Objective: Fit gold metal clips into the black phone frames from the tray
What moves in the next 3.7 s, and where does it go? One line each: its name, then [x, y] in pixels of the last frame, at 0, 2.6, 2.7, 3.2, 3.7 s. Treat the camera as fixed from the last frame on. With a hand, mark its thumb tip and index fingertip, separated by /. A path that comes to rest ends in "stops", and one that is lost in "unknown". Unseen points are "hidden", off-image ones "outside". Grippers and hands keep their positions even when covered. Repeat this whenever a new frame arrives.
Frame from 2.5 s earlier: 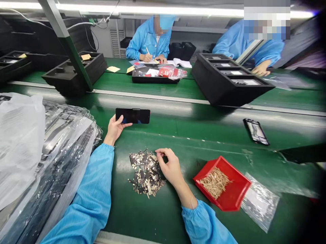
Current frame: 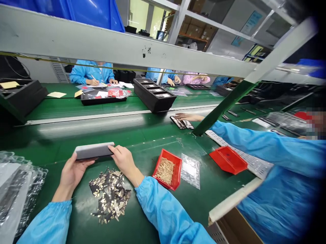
black phone frame: [95, 150] hidden outside [116, 235] [113, 234]
right hand: [110, 154]/[108, 148] [113, 178]/[112, 179] [111, 186]/[109, 186] [115, 182]/[112, 180] [118, 176]/[114, 178]

